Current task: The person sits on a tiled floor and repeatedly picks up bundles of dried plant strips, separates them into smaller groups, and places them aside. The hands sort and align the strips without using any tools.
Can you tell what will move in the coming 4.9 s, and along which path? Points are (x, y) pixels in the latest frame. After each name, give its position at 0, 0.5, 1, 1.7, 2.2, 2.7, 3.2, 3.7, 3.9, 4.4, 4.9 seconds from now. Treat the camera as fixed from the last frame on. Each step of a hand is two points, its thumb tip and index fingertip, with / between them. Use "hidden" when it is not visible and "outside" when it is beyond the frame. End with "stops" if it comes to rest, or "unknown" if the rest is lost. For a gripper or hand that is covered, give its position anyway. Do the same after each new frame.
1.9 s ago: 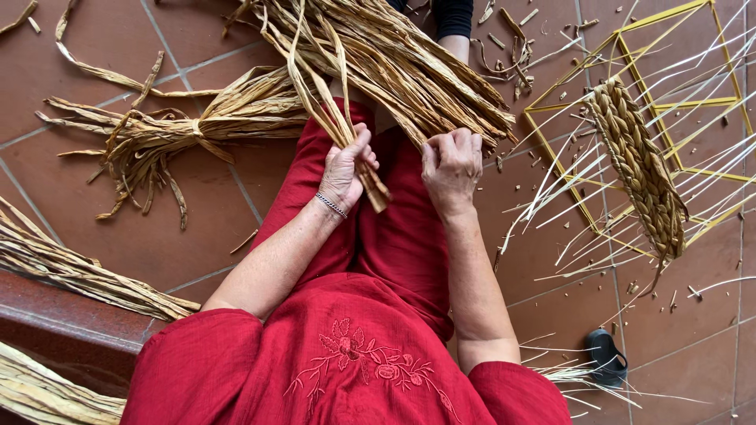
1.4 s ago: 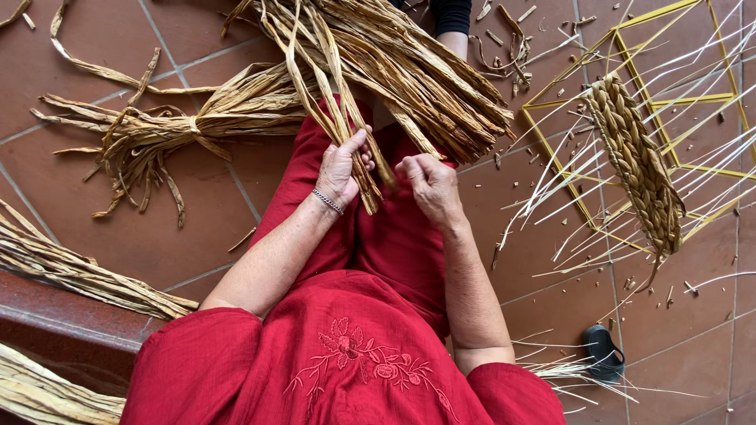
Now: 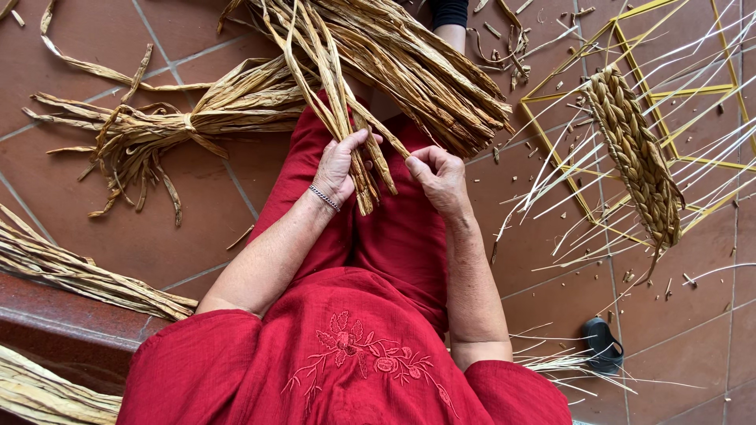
bunch of wide dried plant strips: (334, 106) (339, 103) (353, 106) (352, 101) (356, 51) (357, 49) (353, 53) (335, 122) (327, 115) stops
dried plant strip: hidden hidden (314, 83) (189, 28) (104, 189) (69, 256) hidden hidden hidden hidden hidden
left hand: (364, 130)/(369, 131) (367, 128)/(369, 125) (368, 148)/(364, 141) (153, 69)/(163, 88) outside (154, 272)/(155, 269) (148, 223)/(144, 217) (357, 131)/(374, 125) (356, 126)/(364, 127) stops
right hand: (408, 159)/(408, 162) (390, 172)/(389, 168) (374, 185)/(374, 181) (374, 175)/(369, 164) (390, 138)/(403, 91) (388, 130)/(393, 90) (384, 137)/(387, 104) (359, 185)/(363, 151) (415, 139)/(418, 134) (440, 115)/(443, 115) (392, 154)/(391, 154)

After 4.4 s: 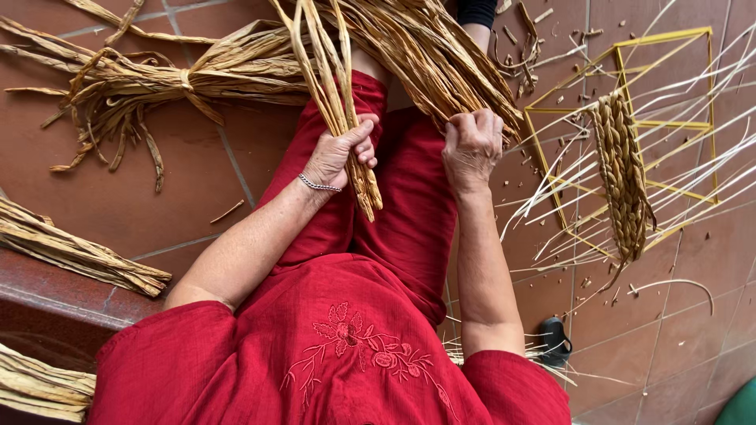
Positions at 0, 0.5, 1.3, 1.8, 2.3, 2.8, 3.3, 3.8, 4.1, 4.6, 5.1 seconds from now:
bunch of wide dried plant strips: (333, 104) (336, 105) (338, 106) (333, 109) (324, 98) (221, 47) (36, 241) outside outside outside hidden
small bunch of thin dried plant strips: hidden hidden hidden (369, 98) (412, 112) (395, 81) (378, 57) (366, 29) (364, 26) (358, 38) (286, 113)
left hand: (368, 123)/(374, 119) (370, 122)/(371, 121) (374, 125)/(372, 122) (357, 117)/(372, 115) (362, 109)/(362, 98) (254, 54)/(274, 67) outside outside outside outside (305, 114)/(328, 118)
right hand: (451, 123)/(454, 124) (400, 156)/(398, 155) (412, 149)/(406, 142) (389, 167)/(391, 165) (442, 147)/(402, 127) (401, 132)/(392, 119) (406, 113)/(393, 105) (403, 101)/(393, 97) (405, 100)/(393, 96) (403, 122)/(399, 105) (359, 192)/(361, 181)

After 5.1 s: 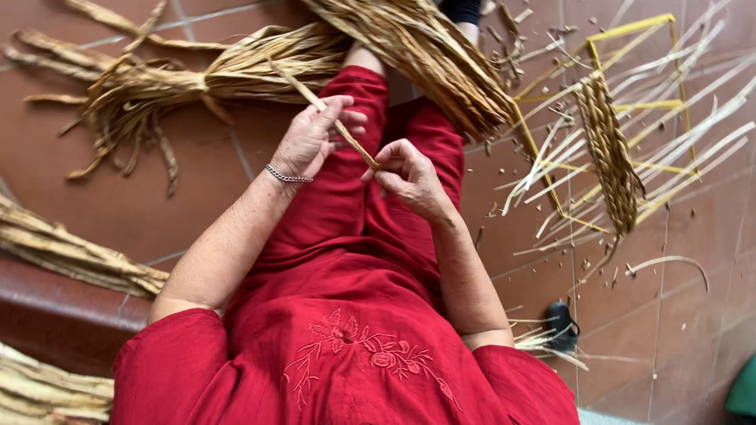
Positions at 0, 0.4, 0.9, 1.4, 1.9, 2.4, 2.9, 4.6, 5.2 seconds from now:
small bunch of thin dried plant strips: (313, 100) (339, 75) (359, 67) (371, 93) (370, 88) (369, 87) (358, 88) hidden (73, 234)
left hand: (330, 100)/(348, 106) (369, 98)/(382, 105) (386, 90)/(400, 98) (383, 111)/(389, 112) (383, 103)/(388, 111) (387, 104)/(395, 108) (371, 96)/(382, 103) unknown
right hand: (383, 170)/(384, 158) (467, 104)/(478, 86) (441, 118)/(438, 119) (425, 139)/(425, 137) (447, 89)/(450, 91) (439, 102)/(442, 103) (450, 107)/(466, 94) (435, 89)/(424, 88) (441, 78)/(423, 79)

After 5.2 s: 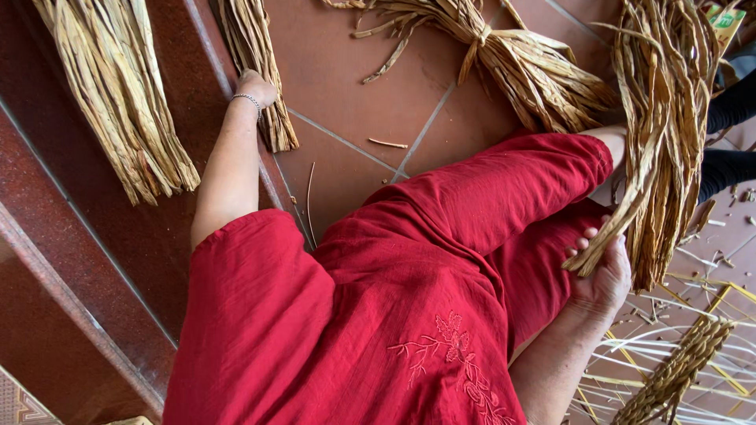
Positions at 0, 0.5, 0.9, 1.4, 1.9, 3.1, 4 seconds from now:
bunch of wide dried plant strips: (632, 195) (600, 182) (578, 192) (600, 193) (591, 207) (601, 202) (599, 210)
left hand: (270, 77)/(242, 52) (494, 183)/(503, 183) (555, 198)/(553, 200) (567, 210)/(567, 212) (563, 218)/(558, 212) (555, 217)/(555, 221) (561, 222)/(557, 217)
right hand: (624, 237)/(607, 220) (519, 238)/(549, 221) (609, 266)/(626, 266) (606, 256)/(612, 258) (555, 250)/(546, 245) (611, 237)/(635, 244) (557, 248)/(552, 242)

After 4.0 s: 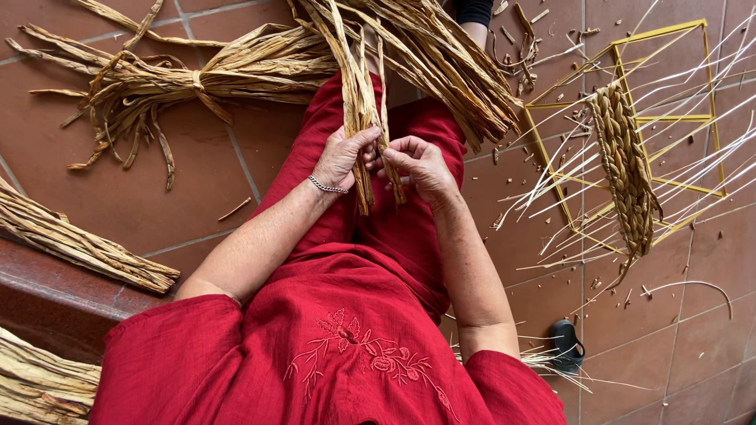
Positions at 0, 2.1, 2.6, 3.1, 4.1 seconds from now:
bunch of wide dried plant strips: (360, 100) hidden outside outside outside
thin dried plant strip: hidden (294, 22) (248, 22) (100, 84) (50, 234)
right hand: (391, 151)/(390, 148) (349, 60)/(345, 48) (315, 31)/(307, 22) (179, 175)/(148, 120) (204, 217)/(195, 204)

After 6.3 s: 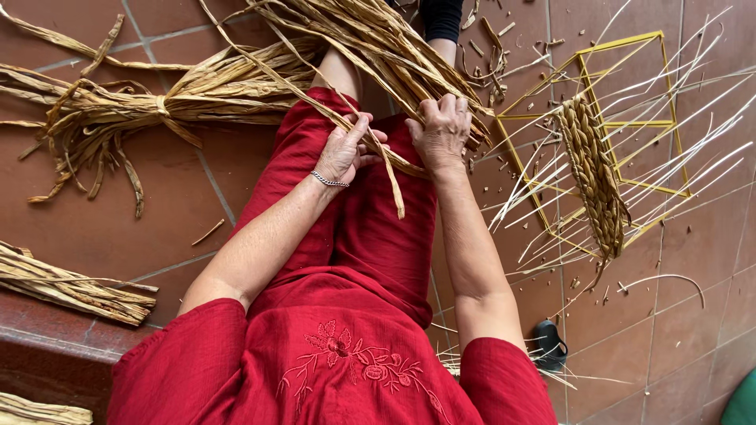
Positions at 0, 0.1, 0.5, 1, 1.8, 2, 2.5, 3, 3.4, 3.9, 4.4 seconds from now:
large bundle of dried plant strips: (384, 50) (384, 50) (384, 50) (384, 50) (384, 50) (384, 50) (384, 50) (369, 20) (367, 20) (415, 70) (415, 70)
bunch of dried plant strips: (319, 106) (318, 102) (318, 102) (344, 117) (347, 109) (347, 110) (343, 115) (325, 101) (324, 96) (328, 113) (334, 116)
left hand: (366, 112)/(371, 115) (367, 111)/(369, 111) (376, 115)/(378, 107) (379, 120)/(380, 116) (364, 103)/(370, 100) (376, 115)/(380, 104) (381, 130)/(380, 120) (367, 123)/(370, 118) (371, 123)/(376, 120) (370, 131)/(372, 132) (374, 138)/(377, 128)
right hand: (409, 120)/(423, 107) (409, 112)/(422, 102) (412, 115)/(411, 122) (407, 135)/(401, 140) (488, 169)/(457, 143) (468, 165)/(438, 140) (475, 150)/(448, 128) (468, 100)/(468, 69) (453, 117)/(453, 111) (407, 176)/(399, 165) (412, 174)/(404, 167)

